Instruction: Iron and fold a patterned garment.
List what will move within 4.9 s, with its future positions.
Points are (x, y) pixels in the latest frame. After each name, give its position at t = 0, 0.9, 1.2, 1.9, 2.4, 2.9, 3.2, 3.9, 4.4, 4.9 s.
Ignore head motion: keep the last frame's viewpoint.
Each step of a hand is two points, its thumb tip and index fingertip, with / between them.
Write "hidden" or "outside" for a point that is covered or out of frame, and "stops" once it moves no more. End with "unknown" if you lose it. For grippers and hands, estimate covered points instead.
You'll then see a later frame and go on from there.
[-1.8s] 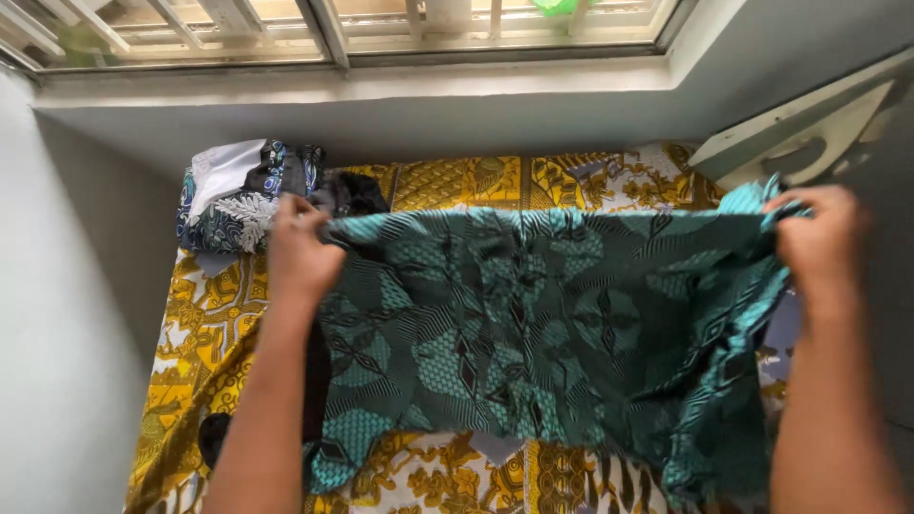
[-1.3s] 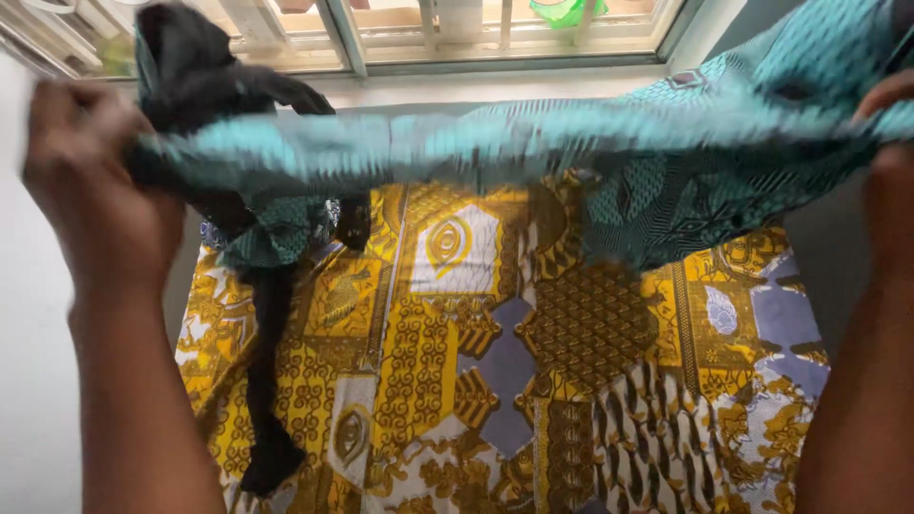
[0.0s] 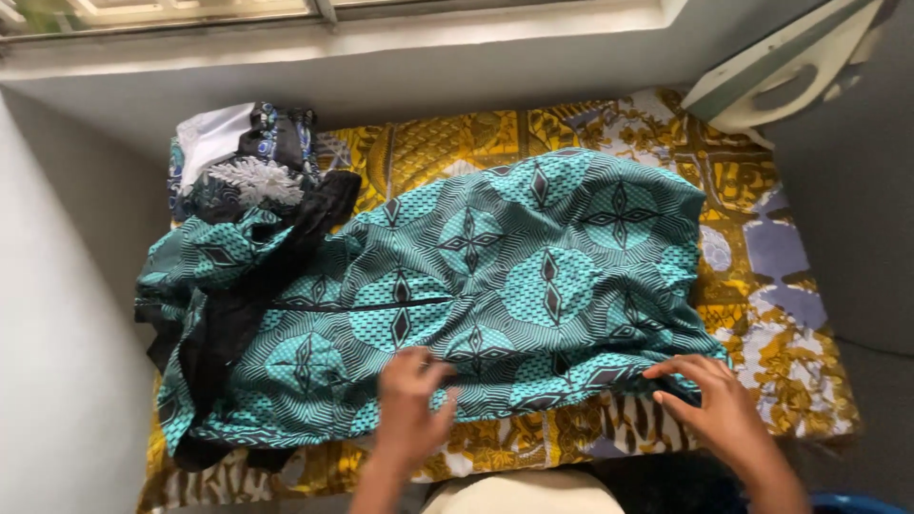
teal and black patterned garment: (443, 314) (453, 291) (437, 281) (465, 239) (497, 244) (463, 304) (471, 298) (453, 282) (430, 278) (441, 283)
left hand: (457, 398)/(449, 373) (523, 318)/(537, 298) (540, 330)/(506, 291) (410, 254)/(427, 240) (360, 291)/(364, 278) (377, 402)/(366, 369) (432, 246)/(391, 220) (373, 232)/(361, 231) (293, 231)/(273, 218) (589, 287)/(549, 283)
right hand: (652, 396)/(653, 374) (719, 353)/(715, 315) (713, 306)/(717, 281) (780, 187)/(764, 195) (788, 256)/(769, 259) (697, 399)/(699, 343) (659, 241)/(664, 218) (555, 194)/(558, 163) (525, 167)/(531, 139) (647, 263)/(648, 253)

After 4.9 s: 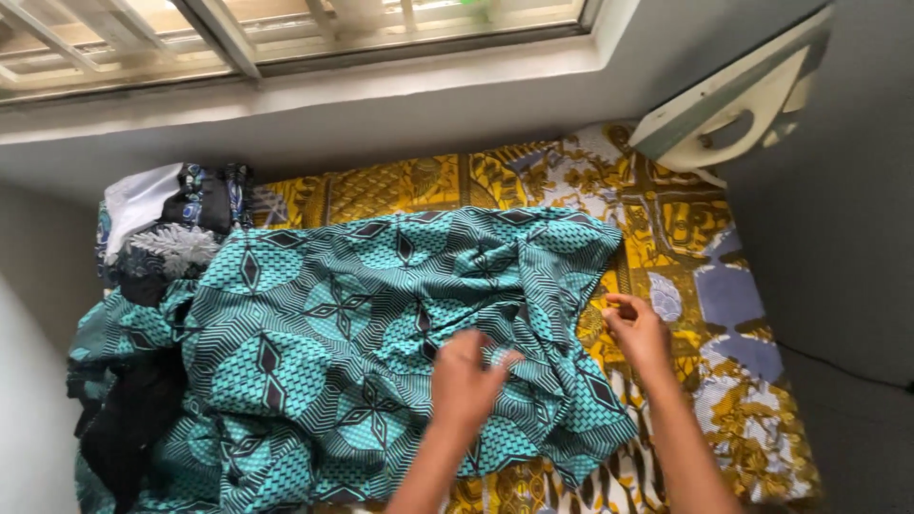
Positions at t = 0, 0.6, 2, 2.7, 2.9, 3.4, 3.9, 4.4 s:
teal and black patterned garment: (364, 357) (391, 352) (399, 347) (393, 355) (393, 355) (396, 332) (388, 310) (393, 321)
left hand: (522, 357)/(484, 349) (583, 390)/(570, 332) (347, 465)/(371, 429) (378, 371)/(363, 358) (365, 291)/(363, 282) (313, 233)/(317, 213) (316, 197)/(316, 184) (477, 311)/(470, 294)
right hand: (605, 311)/(607, 299) (600, 208)/(606, 196) (658, 419)/(683, 413) (657, 356)/(670, 348) (623, 255)/(631, 233) (614, 209)/(616, 185) (617, 178)/(613, 152) (667, 290)/(662, 287)

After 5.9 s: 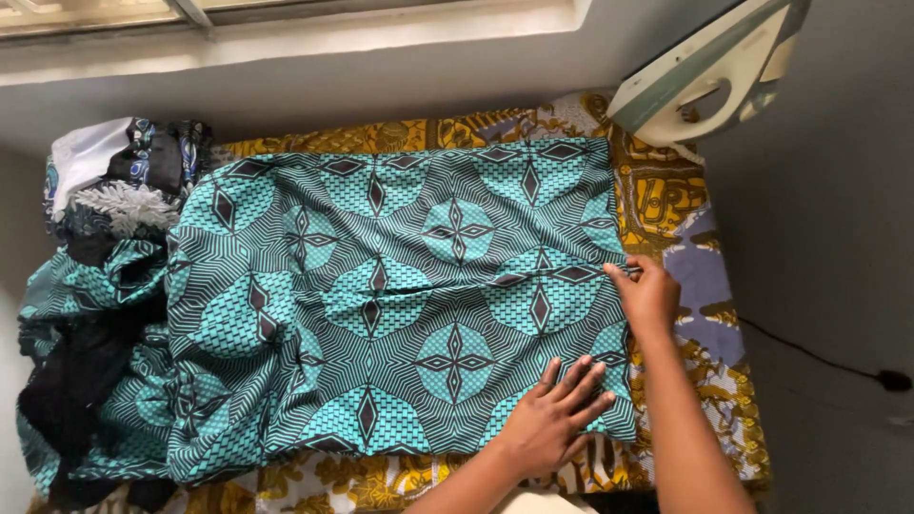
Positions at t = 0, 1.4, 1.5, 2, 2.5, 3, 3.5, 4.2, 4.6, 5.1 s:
teal and black patterned garment: (350, 307) (353, 284) (393, 290) (371, 285) (363, 288) (372, 286) (376, 287) (341, 296) (341, 296) (340, 306)
cream and green clothes iron: (707, 79) (707, 79) (707, 79) (651, 74) (521, 166) (592, 187) (620, 194) (625, 263) (566, 342) (577, 360)
left hand: (594, 437)/(611, 389) (463, 140)/(451, 124) (440, 129)/(434, 121) (438, 151)/(424, 144) (384, 152)/(371, 150) (387, 150)/(374, 144) (383, 151)/(372, 141) (445, 330)/(436, 292) (433, 340)/(423, 312) (395, 308)/(397, 283)
right hand: (609, 267)/(632, 263) (678, 137)/(703, 128) (707, 104)/(748, 89) (655, 72)/(668, 59) (489, 141)/(522, 126) (567, 152)/(599, 142) (601, 154)/(640, 150) (619, 233)/(626, 237) (536, 327)/(568, 313) (551, 352)/(584, 331)

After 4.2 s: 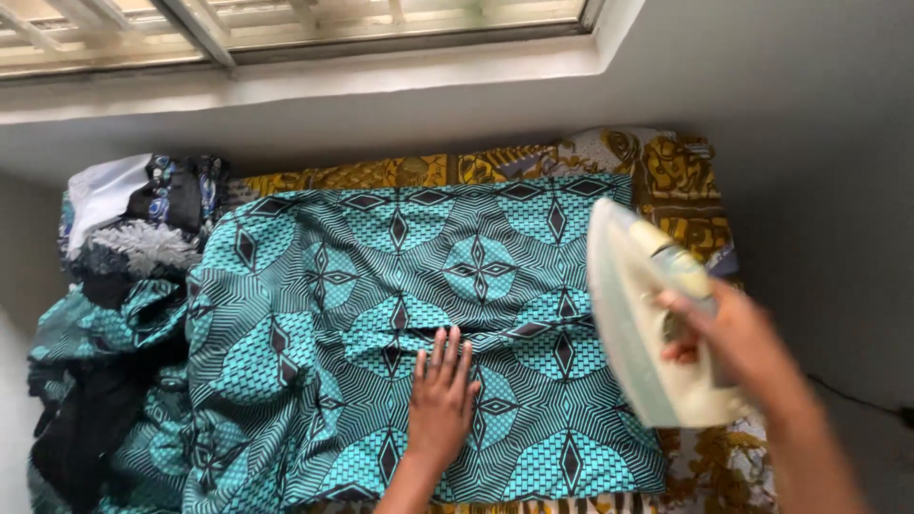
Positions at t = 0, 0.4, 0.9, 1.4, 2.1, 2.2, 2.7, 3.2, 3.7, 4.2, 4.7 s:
cream and green clothes iron: (657, 314) (593, 401) (605, 423) (622, 414) (696, 443) (703, 440) (511, 453) (497, 393) (501, 407) (507, 394) (482, 385)
left hand: (476, 381)/(467, 342) (463, 391)/(453, 361) (424, 355)/(427, 331) (422, 328)/(428, 318) (457, 409)/(439, 358) (457, 411)/(441, 358) (371, 412)/(359, 378) (364, 429)/(341, 385) (389, 334)/(380, 324) (389, 324)/(380, 319) (394, 316)/(382, 319)
right hand: (665, 299)/(666, 297) (577, 391)/(604, 371) (590, 415)/(620, 389) (604, 401)/(630, 389) (685, 412)/(714, 413) (695, 415)/(732, 423) (485, 485)/(504, 443) (471, 401)/(493, 364) (469, 415)/(498, 384) (473, 385)/(510, 365) (447, 387)/(485, 365)

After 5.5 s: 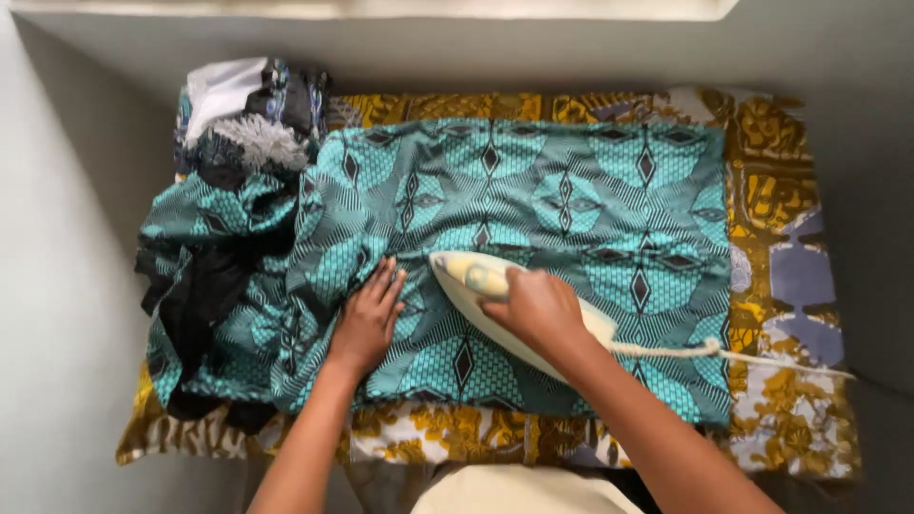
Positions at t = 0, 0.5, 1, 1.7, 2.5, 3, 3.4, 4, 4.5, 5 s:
cream and green clothes iron: (514, 307) (530, 379) (612, 404) (676, 419) (668, 384) (715, 382) (764, 375) (608, 311) (658, 301) (718, 293)
left hand: (400, 305)/(401, 272) (401, 346)/(401, 312) (397, 353)/(395, 317) (508, 359)/(495, 310) (503, 356)/(492, 309) (505, 356)/(494, 308) (501, 355)/(491, 308) (548, 298)/(539, 249) stops
right hand: (479, 309)/(510, 290) (505, 402)/(525, 374) (590, 403)/(623, 387) (652, 411)/(683, 387) (645, 389)/(664, 366) (707, 360)/(730, 361) (756, 346)/(772, 358) (601, 289)/(626, 291) (655, 269)/(682, 284) (728, 255)/(751, 277)

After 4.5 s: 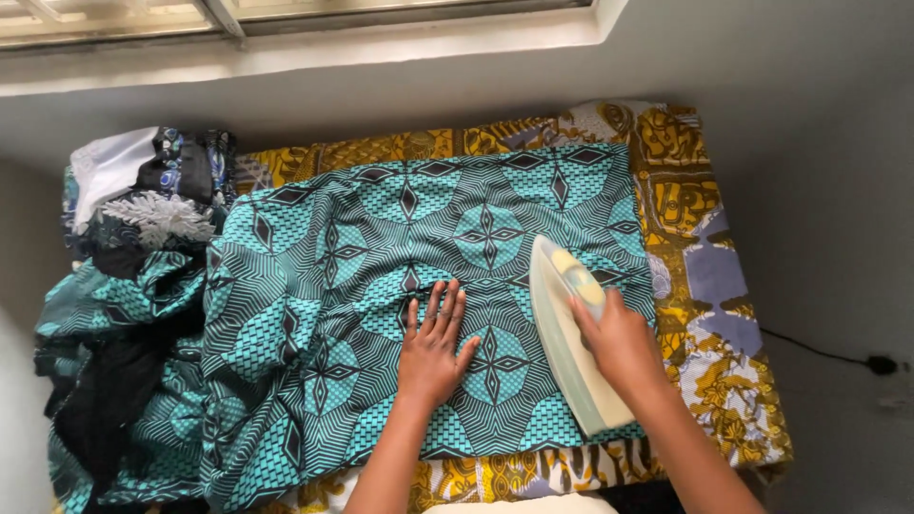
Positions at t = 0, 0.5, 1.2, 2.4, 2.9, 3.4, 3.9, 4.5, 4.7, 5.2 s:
cream and green clothes iron: (581, 331) (637, 313) (509, 271) (571, 176) (603, 187) (643, 188) (611, 239) (501, 286) (514, 263) (567, 303)
left hand: (478, 338)/(460, 290) (478, 337)/(460, 288) (420, 254)/(402, 221) (436, 201)/(421, 164) (436, 202)/(422, 163) (433, 202)/(420, 164) (419, 283)/(415, 255) (419, 323)/(410, 284) (422, 312)/(409, 276) (484, 325)/(462, 277)
right hand: (573, 301)/(602, 310) (639, 276)/(664, 292) (495, 256)/(519, 244) (560, 138)/(589, 145) (593, 150)/(622, 156) (640, 148)/(667, 152) (596, 213)/(612, 215) (492, 259)/(524, 260) (503, 229)/(535, 234) (563, 285)/(592, 288)

